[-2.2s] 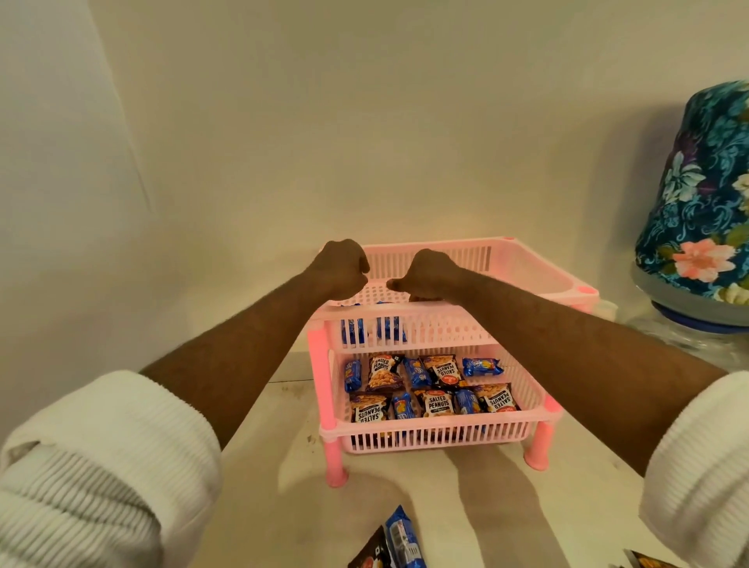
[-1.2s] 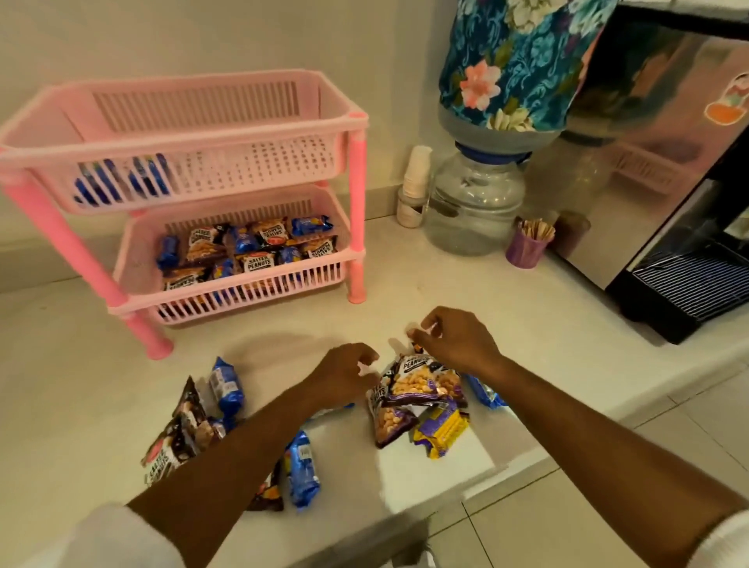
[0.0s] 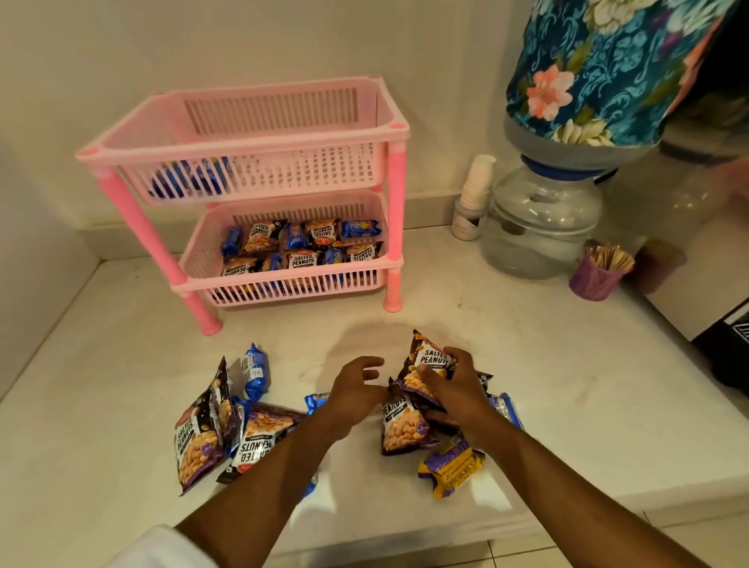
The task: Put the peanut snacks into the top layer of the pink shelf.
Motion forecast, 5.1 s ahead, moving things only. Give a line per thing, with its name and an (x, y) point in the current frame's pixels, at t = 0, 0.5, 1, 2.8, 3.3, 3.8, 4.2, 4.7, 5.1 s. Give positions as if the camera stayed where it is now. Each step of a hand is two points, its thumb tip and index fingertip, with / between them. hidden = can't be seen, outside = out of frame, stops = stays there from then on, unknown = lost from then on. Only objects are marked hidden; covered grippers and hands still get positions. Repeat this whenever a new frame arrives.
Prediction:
salted peanuts packet: (427, 364) (379, 299) (318, 133) (300, 161) stops
salted peanuts packet: (404, 422) (355, 350) (249, 158) (248, 168) stops
salted peanuts packet: (222, 404) (222, 404) (222, 404) (222, 404) (222, 404) (222, 404) (229, 403) (226, 392) (239, 350)
blue snack packet: (255, 371) (255, 371) (255, 371) (255, 371) (255, 371) (255, 371) (256, 367) (271, 357) (280, 337)
left hand: (397, 396)/(385, 364) (356, 309)/(350, 303) (235, 144)/(243, 135) (246, 157)/(261, 146) (240, 127)/(255, 129) (222, 342)/(237, 333) (215, 382)/(224, 368) (226, 367)/(221, 365) (241, 318)/(239, 308)
right hand: (419, 364)/(439, 349) (379, 295)/(401, 281) (343, 126)/(355, 113) (304, 148)/(296, 137) (291, 111)/(297, 109) (271, 342)/(275, 342) (243, 375)/(268, 352) (259, 359)/(282, 344) (270, 329)/(269, 323)

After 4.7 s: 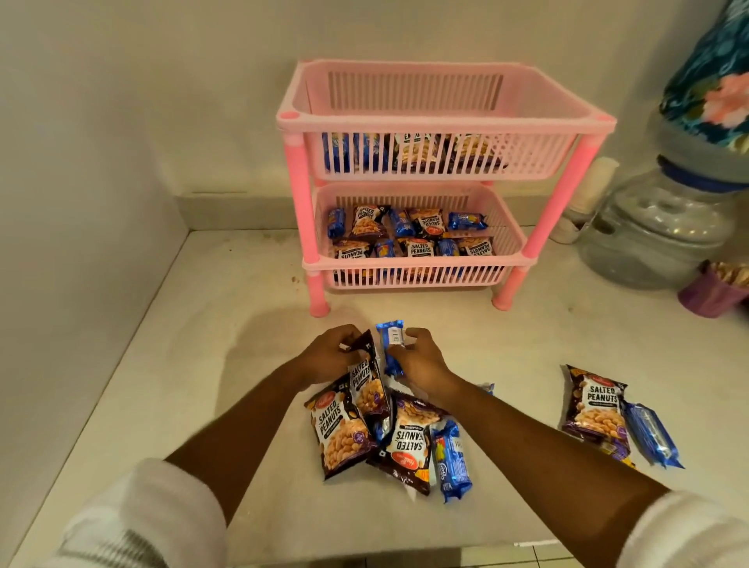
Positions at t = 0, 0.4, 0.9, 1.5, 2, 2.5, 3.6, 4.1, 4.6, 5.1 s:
salted peanuts packet: (367, 378) (396, 336) (450, 281) (557, 4) (490, 68) (493, 87) (493, 109) (493, 115) (487, 119) (487, 119)
blue snack packet: (392, 345) (422, 327) (473, 261) (588, 42) (518, 134) (522, 154) stops
left hand: (367, 352)/(363, 350) (400, 304)/(392, 293) (445, 252)/(460, 263) (513, 21)/outside (466, 70)/(476, 27) (472, 78)/(479, 38) (458, 101)/(451, 107) (461, 100)/(461, 103) (527, 52)/(545, 53) (529, 269)/(544, 269)
right hand: (390, 346)/(406, 333) (420, 317)/(416, 311) (486, 255)/(476, 250) (591, 35)/(587, 30) (524, 134)/(520, 120) (532, 104)/(524, 101) (513, 92)/(506, 85) (514, 105)/(495, 105) (570, 50)/(556, 43) (612, 246)/(599, 239)

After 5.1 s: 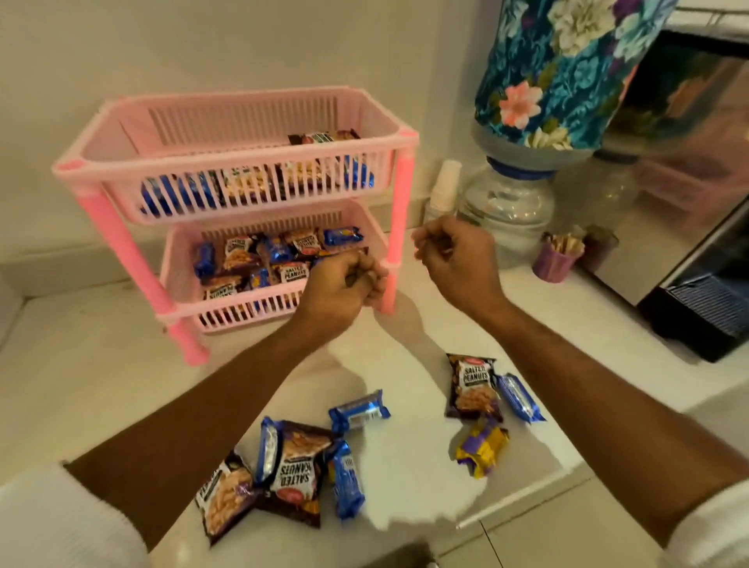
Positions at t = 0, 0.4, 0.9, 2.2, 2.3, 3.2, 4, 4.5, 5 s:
salted peanuts packet: (474, 386) (469, 383) (449, 371) (360, 207) (342, 159) (264, 123) (250, 143) (257, 136) (257, 136)
blue snack packet: (359, 412) (382, 407) (374, 401) (314, 238) (278, 180) (207, 101) (229, 141) (218, 140) (218, 140)
left hand: (367, 279)/(379, 277) (377, 401)/(371, 380) (378, 397)/(354, 392) (308, 225)/(318, 200) (282, 173)/(273, 129) (229, 105)/(204, 82) (228, 144)/(224, 124) (204, 101)/(213, 100) (274, 244)/(286, 242)
right hand: (430, 245)/(418, 240) (460, 377)/(470, 361) (446, 383)/(445, 353) (357, 199)/(348, 194) (340, 148)/(328, 149) (237, 112)/(271, 82) (268, 147)/(253, 133) (257, 116)/(260, 105) (330, 238)/(328, 219)

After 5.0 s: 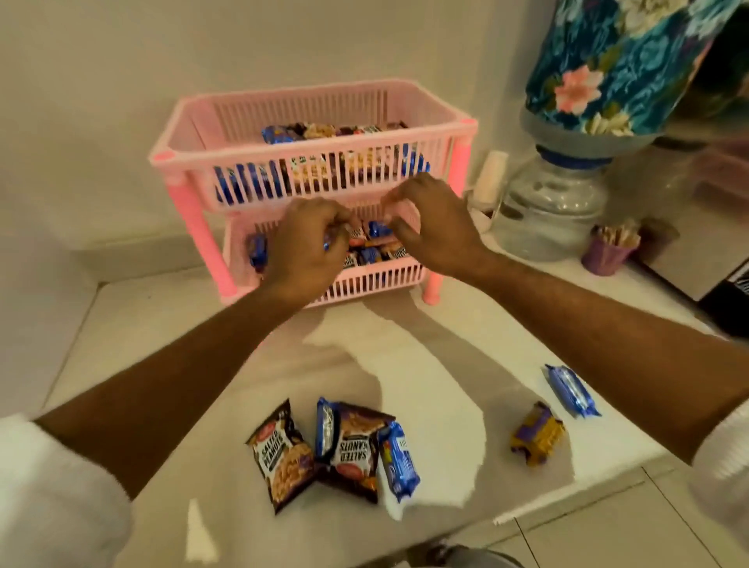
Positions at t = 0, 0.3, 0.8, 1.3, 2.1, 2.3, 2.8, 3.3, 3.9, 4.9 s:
blue snack packet: (398, 460) (398, 460) (431, 438) (419, 418) (395, 380) (328, 339) (142, 156) (161, 56) (219, 122) (225, 141)
blue snack packet: (572, 390) (574, 390) (575, 390) (575, 383) (438, 350) (369, 313) (212, 132) (229, 63) (244, 123) (254, 136)
left hand: (343, 228)/(354, 226) (389, 367)/(386, 368) (434, 450)/(409, 428) (429, 445)/(407, 418) (377, 343)/(374, 334) (349, 322)/(327, 293) (227, 170)/(182, 124) (211, 107)/(177, 41) (235, 152)/(223, 139) (226, 120)/(219, 100)
right hand: (395, 222)/(392, 204) (455, 327)/(453, 313) (551, 397)/(552, 374) (557, 397)/(544, 377) (431, 331)/(420, 314) (357, 310)/(367, 277) (249, 125)/(256, 124) (237, 74)/(248, 75) (247, 134)/(256, 123) (255, 115)/(270, 120)

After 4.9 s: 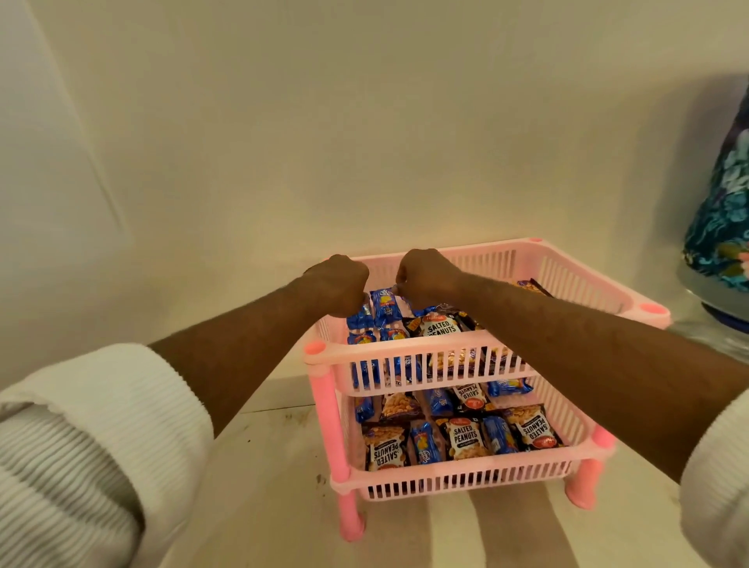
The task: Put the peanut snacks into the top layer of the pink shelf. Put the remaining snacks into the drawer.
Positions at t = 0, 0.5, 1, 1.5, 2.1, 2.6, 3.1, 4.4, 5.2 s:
left hand: (366, 296)/(360, 275) (413, 318)/(419, 315) outside outside outside outside outside outside outside
right hand: (392, 289)/(405, 291) (471, 280)/(471, 284) (634, 524)/(626, 518) outside outside outside outside outside unknown

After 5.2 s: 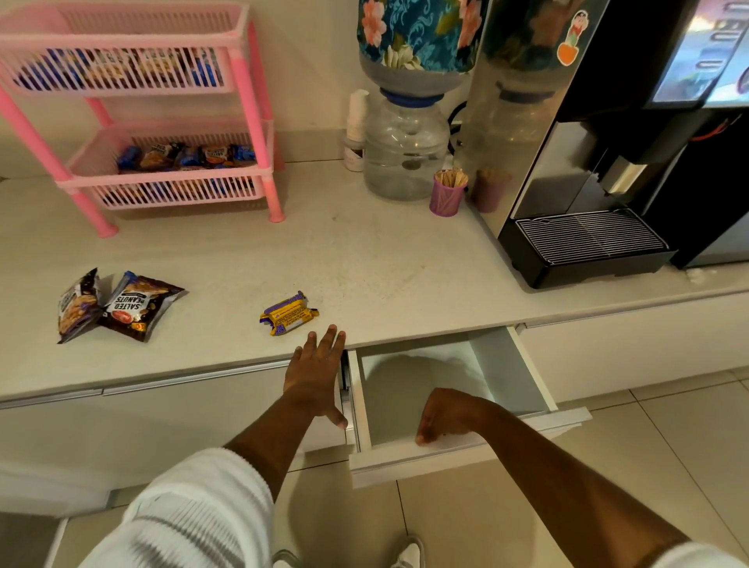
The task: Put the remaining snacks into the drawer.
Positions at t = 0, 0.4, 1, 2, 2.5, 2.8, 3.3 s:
salted peanuts packet: (138, 306) (138, 306) (138, 306) (148, 298) (181, 302) (213, 306) (321, 317)
yellow and purple snack packet: (288, 314) (288, 314) (288, 314) (276, 303) (277, 305) (283, 306) (356, 319)
white drawer: (468, 445) (475, 458) stops
left hand: (347, 424)/(338, 330) (348, 418)/(339, 329) (336, 381)/(329, 339) (136, 301)/(123, 283) (174, 306)/(161, 290) (211, 307)/(195, 293) (331, 313)/(333, 299)
right hand: (419, 442)/(424, 435) (421, 454)/(429, 448) (398, 409)/(391, 409) (249, 299)/(294, 288) (258, 303)/(286, 291) (261, 315)/(286, 293) (351, 319)/(348, 303)

